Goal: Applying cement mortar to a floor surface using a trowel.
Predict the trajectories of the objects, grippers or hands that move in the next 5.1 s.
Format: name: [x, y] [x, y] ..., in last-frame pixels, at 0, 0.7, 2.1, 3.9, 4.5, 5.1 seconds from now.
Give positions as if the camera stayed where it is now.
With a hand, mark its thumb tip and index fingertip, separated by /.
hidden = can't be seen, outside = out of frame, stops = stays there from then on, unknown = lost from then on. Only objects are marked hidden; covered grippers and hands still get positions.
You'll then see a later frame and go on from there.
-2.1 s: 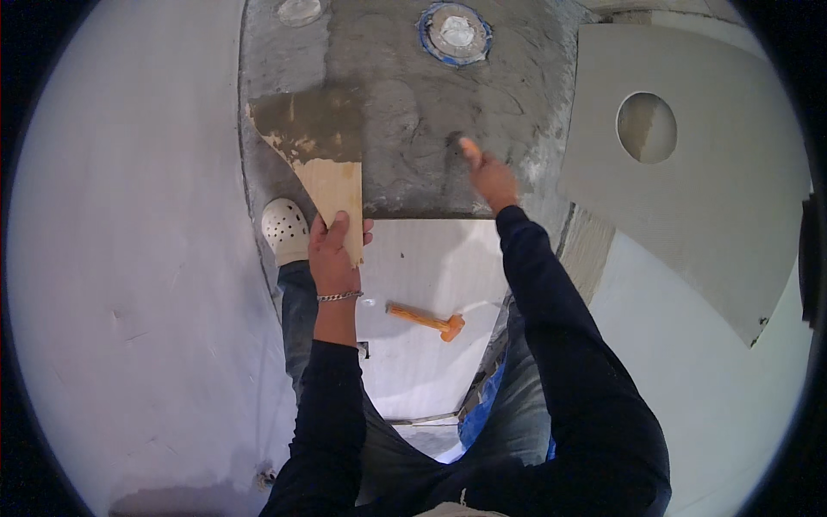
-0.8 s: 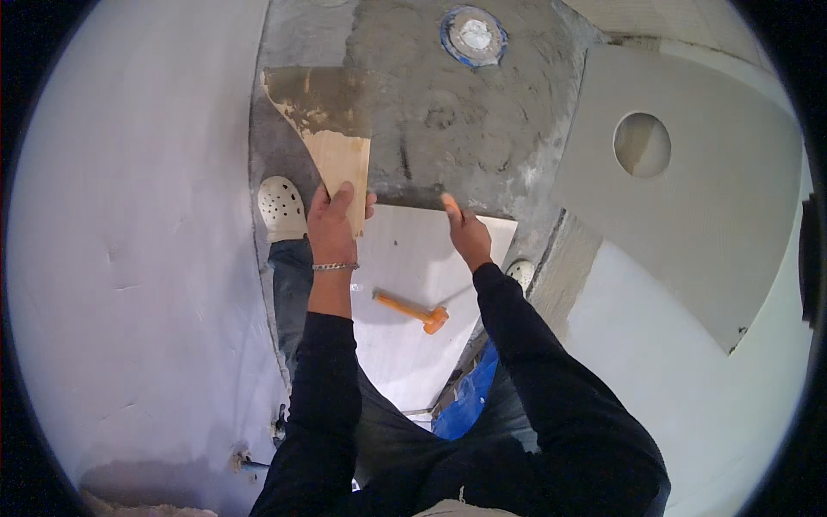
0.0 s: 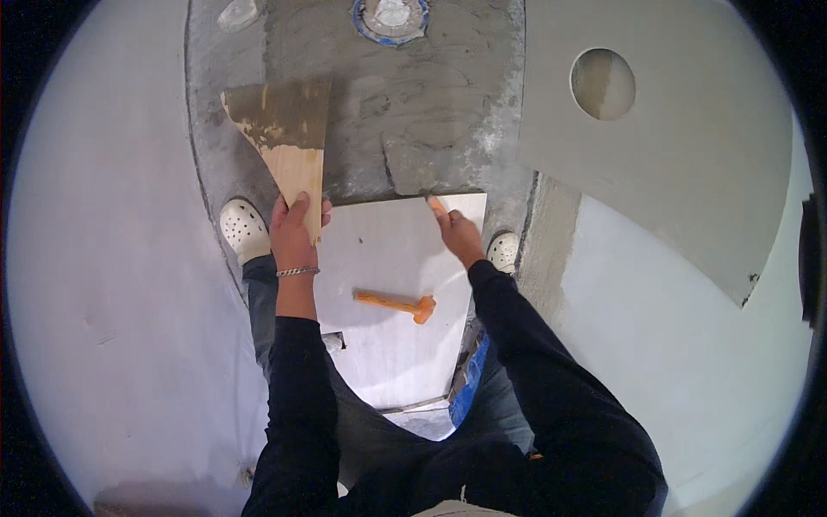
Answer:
orange-handled trowel: [424, 185] [436, 201] [697, 218] outside outside outside
tapered wooden mortar board: [288, 145] [315, 153] [579, 252] outside outside outside
left hand: [302, 194]/[304, 187] [323, 222]/[324, 214] outside unknown
right hand: [439, 210]/[451, 219] [450, 222]/[438, 246] [636, 263]/[634, 238] outside outside outside

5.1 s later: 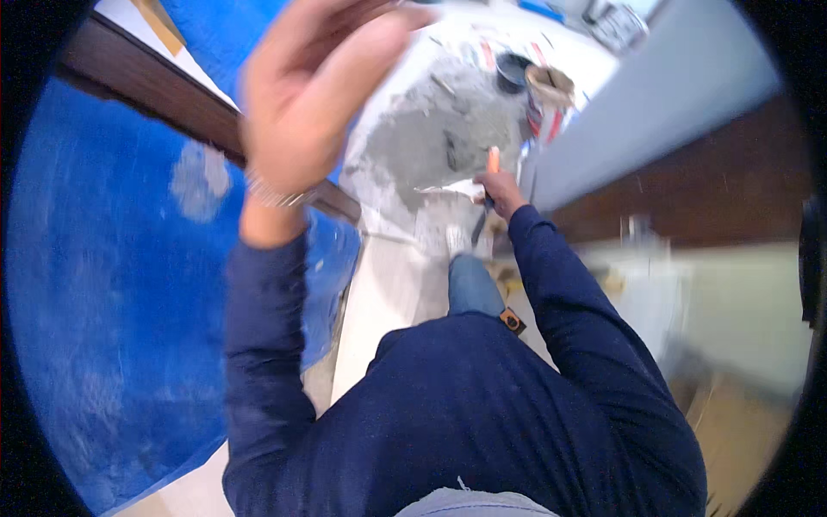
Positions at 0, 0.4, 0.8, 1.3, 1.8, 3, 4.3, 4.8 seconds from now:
orange-handled trowel: [495, 149] [571, 278] [537, 171] [578, 211] [538, 219] [429, 210] [435, 221] [435, 219]
tapered wooden mortar board: [455, 189] [514, 328] [511, 194] [546, 214] [509, 194] [454, 212] [464, 222] [462, 223]
short yellow spirit level: hidden [503, 288] [503, 288] [503, 288] [503, 288] [503, 288] [563, 337] [562, 337]
left hand: [377, 49]/outside [325, 507]/[310, 477] [376, 204]/[367, 204] [424, 67]/[418, 62] [413, 71]/[398, 77] [507, 209]/[517, 216] [578, 314]/[577, 322] [597, 319]/[594, 338]
right hand: [474, 185]/[478, 186] [528, 358]/[535, 342] [533, 203]/[535, 202] [557, 243]/[562, 243] [518, 228]/[518, 238] [439, 181]/[433, 186] [452, 195]/[445, 199] [450, 197]/[446, 201]

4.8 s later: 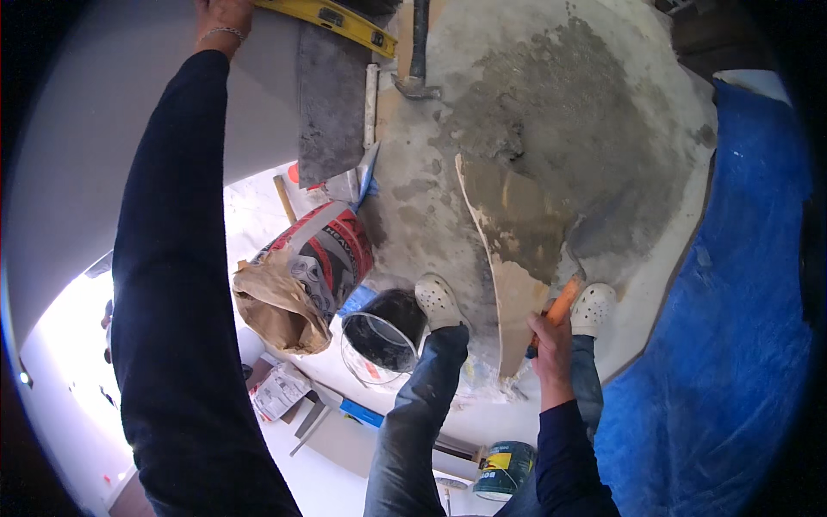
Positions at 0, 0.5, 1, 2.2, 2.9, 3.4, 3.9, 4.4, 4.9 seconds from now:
orange-handled trowel: [579, 265] [561, 260] [492, 280] [451, 181] [564, 216] [569, 77] [576, 222] [546, 263] [525, 217]
tapered wooden mortar board: [517, 248] [504, 252] [420, 288] [424, 277] [434, 262] [435, 263] [435, 259] [415, 256] [418, 254]
short yellow spirit level: [326, 16] [378, 57] hidden hidden hidden hidden hidden hidden hidden
left hand: [235, 11]/outside [479, 322]/[484, 309] [444, 333]/[440, 333] [445, 321]/[442, 318] [455, 311]/[450, 307] [456, 311]/[455, 307] [458, 305]/[457, 301] [437, 303]/[443, 299] [431, 296]/[443, 288]
right hand: [536, 314]/[543, 305] [518, 320]/[530, 312] [499, 304]/[515, 307] [461, 203]/[482, 206] [580, 248]/[571, 265] [586, 96]/[594, 87] [593, 265]/[595, 249] [546, 295]/[550, 282] [532, 237]/[543, 252]

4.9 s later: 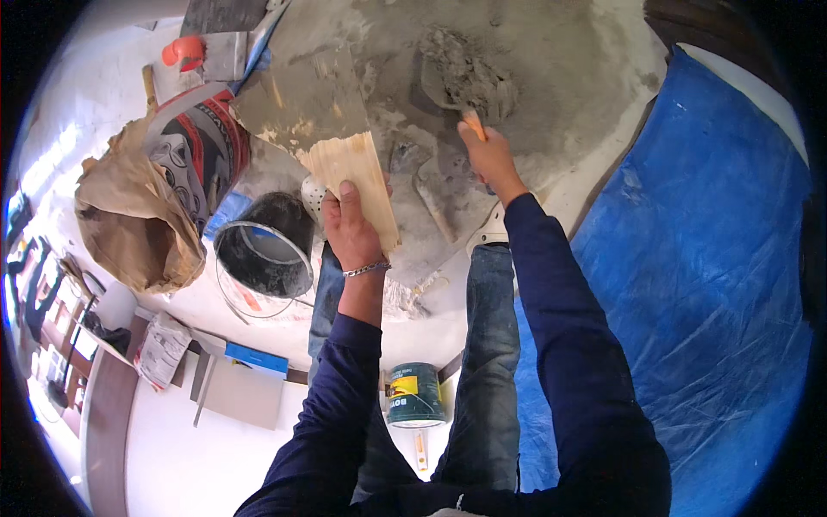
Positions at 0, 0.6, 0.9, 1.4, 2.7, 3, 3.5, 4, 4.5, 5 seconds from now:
orange-handled trowel: [455, 103] [451, 164] [531, 137] [502, 148] [530, 199] [497, 202] [493, 151] [486, 137] [464, 151] [538, 145]
tapered wooden mortar board: [328, 123] [335, 114] [348, 108] [404, 116] [414, 107] [352, 105] [395, 131] [399, 138] [406, 149] [406, 125]
left hand: [345, 179]/[357, 172] [356, 167]/[365, 171] [362, 165]/[372, 162] [398, 172]/[401, 174] [384, 170]/[391, 161] [395, 168]/[390, 153] [363, 191]/[368, 186] [369, 203]/[373, 198] [373, 212]/[377, 203] [360, 209]/[360, 190]
right hand: [462, 125]/[470, 146] [466, 190]/[477, 199] [541, 153]/[539, 185] [489, 180]/[499, 169] [514, 200]/[498, 235] [517, 251]/[511, 250] [481, 192]/[479, 199] [480, 185]/[481, 188] [475, 177]/[473, 187] [539, 191]/[538, 205]

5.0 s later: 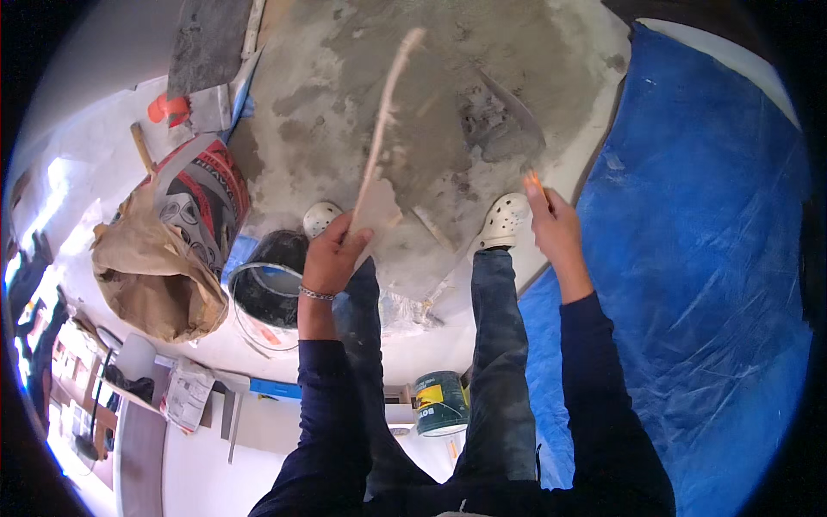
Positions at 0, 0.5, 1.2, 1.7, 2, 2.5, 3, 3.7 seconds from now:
orange-handled trowel: [517, 145] [528, 86] [483, 133] [467, 111] [502, 150] [478, 228] [521, 82] [485, 71]
tapered wooden mortar board: [392, 149] [326, 131] [314, 140] [332, 139] [391, 118] [383, 119] [344, 105] [374, 162]
left hand: [363, 234]/[359, 216] [339, 202]/[336, 193] [337, 196]/[329, 190] [362, 202]/[352, 189] [407, 201]/[400, 177] [392, 188]/[386, 163] [342, 200]/[336, 166] [366, 247]/[363, 216]
right hand: [525, 189]/[526, 201] [529, 137]/[540, 133] [476, 166]/[486, 171] [470, 178]/[485, 181] [483, 232]/[491, 223] [447, 356]/[466, 314] [523, 127]/[534, 119] [527, 113]/[531, 107]

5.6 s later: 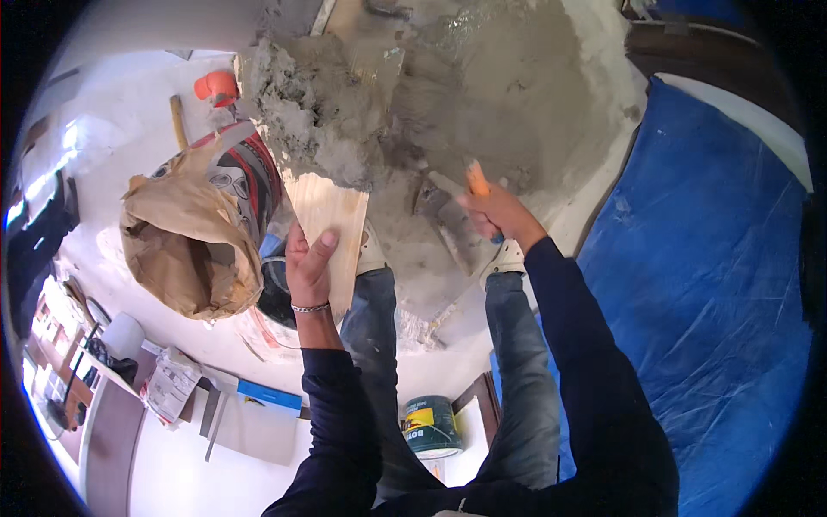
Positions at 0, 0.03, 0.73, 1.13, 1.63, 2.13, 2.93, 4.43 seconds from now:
orange-handled trowel: [439, 174] [446, 174] [647, 426] hidden hidden hidden hidden hidden
tapered wooden mortar board: [327, 155] [330, 154] [529, 330] hidden hidden hidden hidden hidden
left hand: [333, 231]/[329, 202] [337, 230]/[331, 200] [505, 443]/[498, 383] outside unknown
right hand: [460, 197]/[479, 204] [471, 203]/[489, 210] [576, 511]/[603, 471] unknown

